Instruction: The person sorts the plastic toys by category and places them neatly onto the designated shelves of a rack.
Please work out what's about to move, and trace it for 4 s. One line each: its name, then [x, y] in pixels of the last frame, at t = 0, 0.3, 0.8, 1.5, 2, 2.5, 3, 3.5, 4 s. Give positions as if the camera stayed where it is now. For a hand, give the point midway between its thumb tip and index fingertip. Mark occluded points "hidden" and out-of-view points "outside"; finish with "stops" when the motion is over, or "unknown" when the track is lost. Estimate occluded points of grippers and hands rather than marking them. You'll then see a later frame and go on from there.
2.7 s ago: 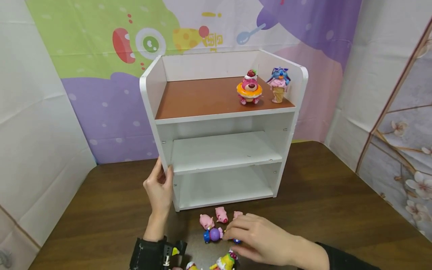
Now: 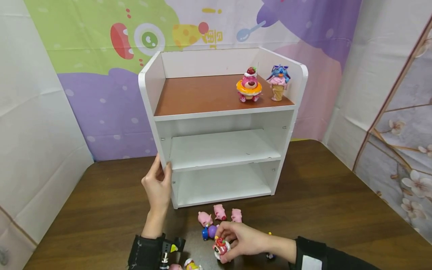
pink bear figurine in yellow ice cream cup: [221, 248] [226, 249] [228, 250] [227, 251] [228, 250] [231, 244] [237, 206] [233, 149] [229, 101]
right hand: [217, 244] [221, 247] [221, 247] [224, 238] [224, 242] [226, 230] [232, 192] [229, 138] [225, 95]

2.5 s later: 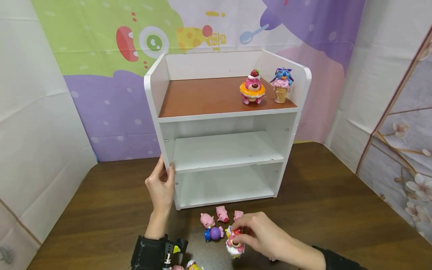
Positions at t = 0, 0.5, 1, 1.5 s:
pink bear figurine in yellow ice cream cup: [235, 245] [242, 206] [239, 150] [234, 103]
right hand: [229, 232] [235, 194] [233, 140] [229, 97]

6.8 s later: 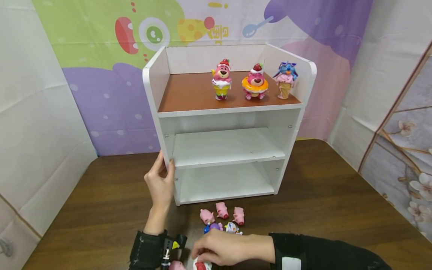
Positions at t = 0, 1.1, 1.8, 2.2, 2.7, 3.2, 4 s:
yellow ice cream cone toy with pink, white and red topping: [201, 265] [203, 260] [202, 261] [206, 260] [216, 223] [213, 158] [182, 90]
right hand: [195, 255] [203, 253] [206, 250] [209, 253] [214, 223] [209, 161] [181, 93]

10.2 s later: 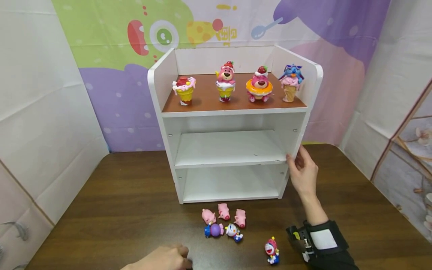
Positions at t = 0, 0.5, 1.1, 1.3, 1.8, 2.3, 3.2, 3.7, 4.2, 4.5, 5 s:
small pink pig toy: [186, 254] [196, 245] [202, 240] [198, 240] [191, 240] [195, 239] [195, 241] [195, 217] [191, 181] [193, 169] [193, 156]
left hand: outside [201, 242] [203, 234] [199, 234] [189, 234] [198, 234] [194, 236] [196, 212] [192, 177] [193, 163] [190, 151]

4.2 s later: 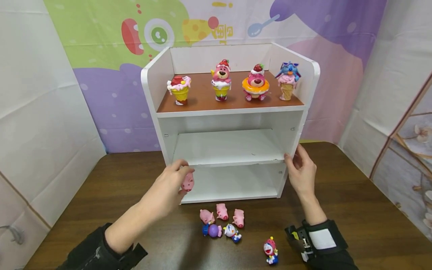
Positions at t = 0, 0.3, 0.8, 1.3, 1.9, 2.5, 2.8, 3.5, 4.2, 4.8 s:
small pink pig toy: [188, 181] [190, 169] [189, 156] [189, 154] [189, 154] [185, 153] stops
small pink pig toy: [207, 217] [207, 217] [207, 217] [207, 217] [207, 217] [207, 217] [207, 217] [207, 216] [206, 213] [209, 204]
left hand: [189, 178] [189, 164] [187, 152] [186, 149] [188, 147] [203, 179] [206, 196] [207, 208] [204, 207] [207, 198]

